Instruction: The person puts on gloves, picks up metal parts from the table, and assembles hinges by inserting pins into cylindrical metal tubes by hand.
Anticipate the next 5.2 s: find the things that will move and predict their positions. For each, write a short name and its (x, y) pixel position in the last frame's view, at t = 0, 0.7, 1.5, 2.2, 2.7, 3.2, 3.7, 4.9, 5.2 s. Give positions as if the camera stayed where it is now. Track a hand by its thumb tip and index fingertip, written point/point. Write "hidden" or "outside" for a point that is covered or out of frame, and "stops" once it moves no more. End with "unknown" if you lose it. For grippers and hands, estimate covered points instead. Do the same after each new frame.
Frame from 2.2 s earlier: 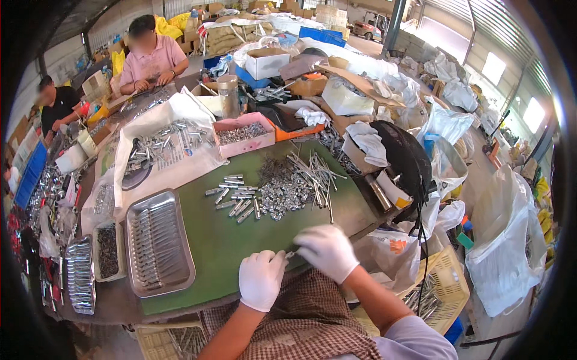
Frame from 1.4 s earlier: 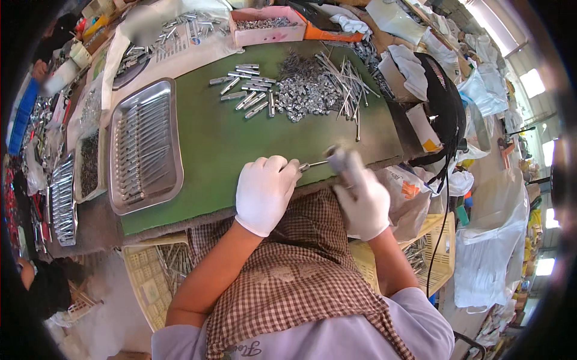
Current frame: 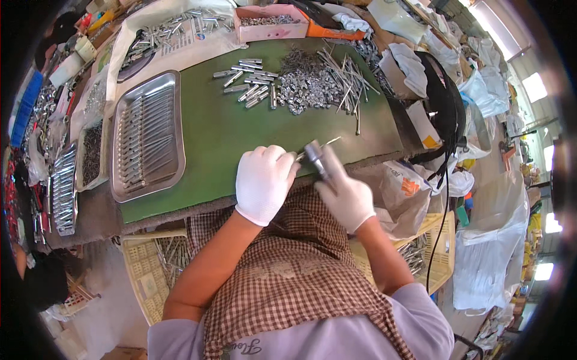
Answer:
thick metal cylinder tool: (324, 164) (402, 120) stops
metal hinge tube with pin: (300, 157) (236, 157) hidden hidden hidden hidden hidden hidden hidden
white work glove: (347, 201) (365, 146) (390, 134) (369, 113) (276, 228) (246, 254) (179, 210) (262, 251) (260, 253)
left hand: (294, 170)/(293, 163) (222, 168)/(218, 164) (195, 206)/(198, 199) (242, 235)/(242, 229) (222, 194)/(236, 184) (110, 168)/(124, 163) (90, 189)/(106, 181) (229, 197)/(253, 210) (228, 198)/(251, 206)
right hand: (326, 184)/(336, 143) (353, 127)/(352, 118) (376, 118)/(384, 119) (353, 101)/(360, 101) (262, 227)/(222, 193) (226, 281)/(186, 242) (283, 202)/(266, 177) (492, 341)/outside (518, 231)/(460, 307)

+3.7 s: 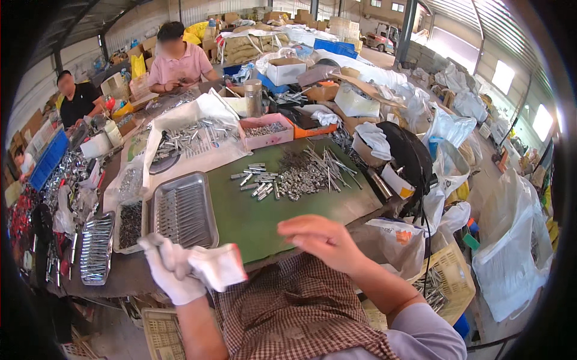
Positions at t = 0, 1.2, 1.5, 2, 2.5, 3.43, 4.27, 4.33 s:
white work glove: (217, 265) (282, 297) (281, 298) (279, 300) (274, 292) (266, 278) (280, 275) (280, 274)
left hand: (145, 241)/(162, 238) (255, 258)/(273, 268) (254, 259)/(271, 265) (256, 257)/(277, 264) (252, 262)/(261, 261) (231, 222)/(251, 225) (255, 220)/(270, 222) (252, 218)/(267, 221)
right hand: (292, 249)/(279, 234) (443, 259)/(380, 309) (408, 195)/(364, 228) (342, 159)/(326, 170) outside (324, 205)/(313, 200) (317, 218)/(316, 201) (319, 217)/(317, 200)

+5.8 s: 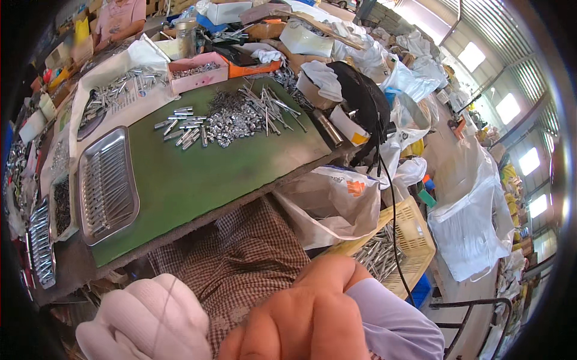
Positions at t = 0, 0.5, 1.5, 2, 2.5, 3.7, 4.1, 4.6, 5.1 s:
white work glove: (218, 223) (208, 220) (209, 187) (220, 199) (215, 216) (233, 161) (222, 180) (220, 175) (197, 197)
left hand: (143, 334)/outside (176, 234)/(161, 201) (193, 201)/(184, 197) (198, 209)/(193, 200) (194, 204)/(190, 199) (256, 207)/(252, 205) (225, 202)/(207, 193) (165, 193)/(157, 185) (222, 211)/(218, 209)
right hand: outside (244, 227)/(222, 162) (315, 32)/(346, 10) outside (167, 180)/(173, 168) (215, 158)/(204, 145) (201, 185)/(192, 148) (221, 165)/(200, 132) (199, 210)/(184, 179)

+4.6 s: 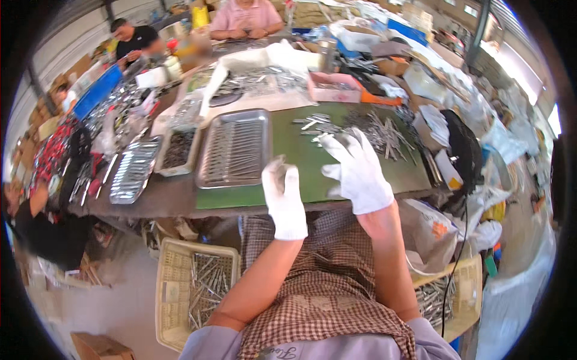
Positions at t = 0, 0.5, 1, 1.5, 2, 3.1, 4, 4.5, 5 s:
white work glove: (359, 173) (327, 186) (364, 171) (367, 179) (368, 177) (376, 259) (423, 326) (438, 289) (443, 293)
left hand: (302, 174)/(296, 166) (344, 203)/(342, 201) (345, 209)/(343, 204) (364, 226)/(367, 222) (352, 221)/(342, 223) (253, 238)/(255, 234) (337, 252)/(346, 247) (371, 258)/(376, 257) (370, 259)/(373, 257)
right hand: (366, 164)/(350, 137) (324, 198)/(319, 170) (357, 170)/(351, 153) (350, 158)/(344, 154) (396, 146)/(373, 127) (364, 247)/(370, 245) (425, 311)/(426, 317) (437, 279)/(441, 286) (436, 282)/(447, 285)

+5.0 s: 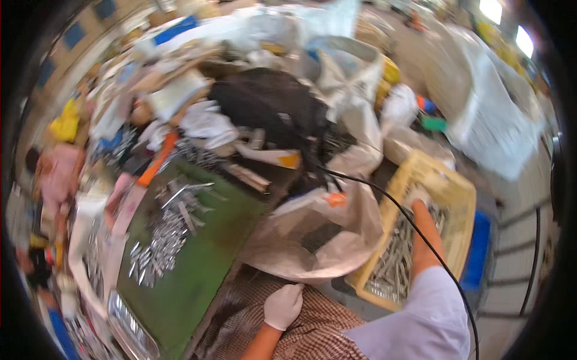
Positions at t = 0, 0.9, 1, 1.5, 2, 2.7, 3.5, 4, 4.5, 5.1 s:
white work glove: (417, 197) (406, 211) (415, 225) (421, 290) (337, 335) (316, 329) (354, 295) (396, 246) (408, 229) (372, 295)
bunch of metal tubes: hidden hidden hidden (400, 268) (299, 319) (283, 350) (290, 327) (290, 308) (303, 304) (305, 300)
left hand: (299, 291)/(301, 285) (306, 286)/(306, 281) (311, 287)/(311, 281) (307, 295)/(308, 290) (267, 307)/(289, 290) (266, 308)/(296, 307) (287, 327)/(305, 308) (293, 300)/(297, 287) (312, 298)/(311, 286) (306, 292)/(315, 280)
right hand: (399, 199)/(412, 187) (402, 212)/(405, 203) (407, 229)/(412, 218) (399, 287)/(394, 269) (310, 340)/(296, 327) (296, 346)/(280, 343) (329, 298)/(332, 292) (386, 246)/(382, 239) (398, 227)/(405, 222) (353, 291)/(348, 288)

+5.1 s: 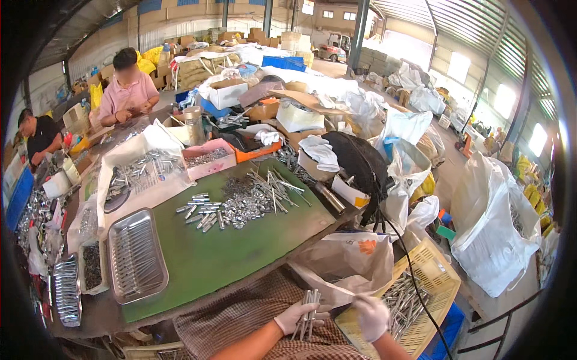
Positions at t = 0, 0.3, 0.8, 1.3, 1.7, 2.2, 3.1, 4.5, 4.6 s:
white work glove: (371, 316) (344, 314) (346, 310) (343, 212) (329, 96) (322, 304) (385, 317) (312, 296) (310, 294)
bunch of metal tubes: (307, 313) (300, 312) (301, 313) (302, 317) (296, 315) (302, 320) (303, 318) (296, 319) (293, 319)
left hand: (316, 304)/(322, 301) (302, 304)/(311, 302) (302, 305)/(312, 301) (304, 311)/(312, 305) (299, 311)/(306, 302) (307, 313)/(312, 305) (305, 311)/(314, 311) (300, 304)/(310, 289) (300, 307)/(308, 286)
right hand: (357, 310)/(356, 305) (328, 321)/(316, 310) (330, 309)/(327, 296) (319, 192)/(345, 147) (306, 68)/(305, 60) (301, 305)/(297, 285) (375, 313)/(387, 307) (289, 286)/(291, 281) (286, 284)/(288, 279)

